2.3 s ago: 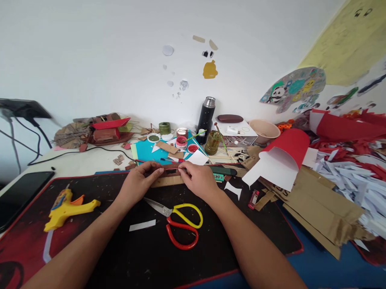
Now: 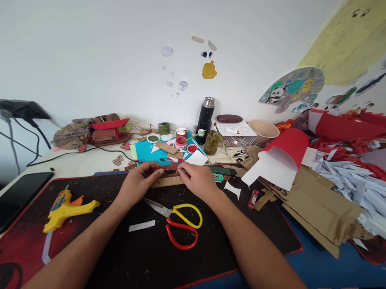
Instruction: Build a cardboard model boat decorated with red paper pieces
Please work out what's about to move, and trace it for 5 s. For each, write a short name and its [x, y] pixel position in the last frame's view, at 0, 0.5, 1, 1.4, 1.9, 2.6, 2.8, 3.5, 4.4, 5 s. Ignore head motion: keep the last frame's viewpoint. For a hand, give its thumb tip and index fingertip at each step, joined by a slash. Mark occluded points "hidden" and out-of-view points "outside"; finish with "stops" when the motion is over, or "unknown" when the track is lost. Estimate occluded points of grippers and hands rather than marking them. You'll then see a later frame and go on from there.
scissors with red and yellow handles: [172, 216] [172, 216] [172, 216] [172, 216] [172, 216] [172, 216] [172, 216] [172, 216] [180, 221] [175, 234]
small red and white paper piece: [170, 168] [170, 167] [169, 168] [170, 168] [170, 168] [164, 178] [164, 178] [150, 166] [134, 160] [138, 157]
left hand: [166, 168]/[162, 171] [163, 165]/[161, 173] [162, 166]/[162, 172] [160, 164]/[160, 169] [150, 161]/[150, 158] [168, 178]/[169, 177] [168, 178]/[170, 179] [149, 167]/[149, 168] [138, 158]/[138, 162] [139, 158]/[139, 162]
right hand: [180, 170]/[178, 171] [180, 171]/[178, 172] [180, 170]/[178, 171] [180, 169]/[178, 170] [177, 171]/[177, 173] [172, 179]/[171, 181] [172, 180]/[170, 181] [170, 177]/[170, 180] [192, 241]/[182, 228] [191, 252]/[180, 227]

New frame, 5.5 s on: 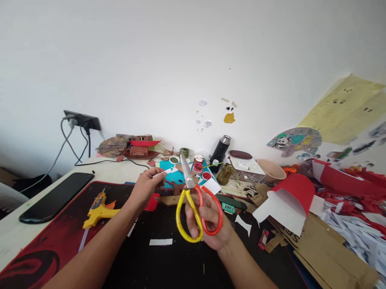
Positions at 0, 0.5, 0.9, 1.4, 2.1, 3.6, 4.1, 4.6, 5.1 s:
scissors with red and yellow handles: [192, 191] [189, 191] [196, 195] [189, 201] [190, 202] [191, 202] [179, 235] [170, 242] [178, 231]
small red and white paper piece: [167, 172] [164, 167] [178, 161] [181, 170] [182, 177] [178, 169] [163, 162] [157, 158] [157, 160]
long white paper strip: [161, 242] [161, 242] [161, 242] [161, 242] [161, 242] [161, 242] [161, 242] [161, 242] [162, 233]
left hand: [169, 172]/[165, 177] [166, 168]/[161, 172] [180, 163]/[172, 169] [184, 172]/[177, 176] [187, 178]/[180, 182] [180, 170]/[172, 176] [167, 162]/[161, 167] [160, 159]/[156, 165] [160, 160]/[157, 166]
right hand: [200, 207]/[187, 197] [199, 189]/[177, 190] [193, 192]/[181, 191] [178, 202]/[180, 200] [177, 200]/[184, 206] [177, 200]/[178, 201] [174, 242]/[179, 241] [169, 248]/[169, 239] [176, 236]/[172, 235]

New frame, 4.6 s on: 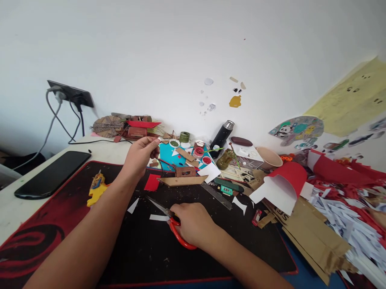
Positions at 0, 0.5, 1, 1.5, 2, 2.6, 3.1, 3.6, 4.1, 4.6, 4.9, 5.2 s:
scissors with red and yellow handles: [172, 218] [179, 209] [199, 174] [199, 178] [205, 174] stops
small red and white paper piece: [159, 140] [159, 142] [182, 165] [188, 171] [190, 170] hidden hidden hidden hidden hidden hidden hidden
long white paper strip: [160, 218] [164, 211] [186, 172] [190, 177] [193, 172] stops
left hand: [162, 140]/[158, 146] [163, 141]/[159, 148] [185, 164]/[182, 166] [191, 176]/[191, 171] [194, 171]/[189, 175] [200, 177]/[199, 174] [201, 175]/[202, 175] [201, 176]/[202, 175] [200, 174]/[201, 174] [201, 175]/[201, 173] [200, 175]/[201, 172] [201, 176]/[201, 176]
right hand: [171, 223]/[170, 216] [177, 213]/[174, 213] [193, 179]/[194, 179] [193, 182]/[193, 182] [196, 174]/[197, 177] [199, 173]/[201, 175] stops

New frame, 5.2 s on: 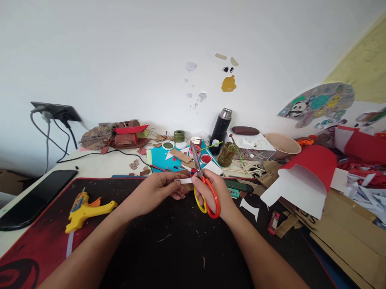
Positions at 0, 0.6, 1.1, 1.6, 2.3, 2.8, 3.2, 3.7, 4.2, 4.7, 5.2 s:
scissors with red and yellow handles: [201, 178] [202, 177] [197, 182] [192, 186] stops
long white paper strip: [184, 181] [184, 177] [167, 155] [164, 153] [173, 159] [176, 167] [178, 170] stops
left hand: [190, 184]/[193, 182] [185, 178]/[188, 183] [166, 157]/[167, 158] [162, 156]/[165, 154] [172, 161]/[173, 154] [179, 167]/[179, 158] [180, 169]/[177, 154] stops
right hand: [189, 178]/[193, 181] [190, 177]/[194, 178] [184, 183]/[185, 184] [193, 191]/[181, 187] [182, 187]/[183, 191] [180, 189]/[187, 194] [180, 187]/[186, 193] [180, 188]/[187, 194] [180, 187]/[189, 196] stops

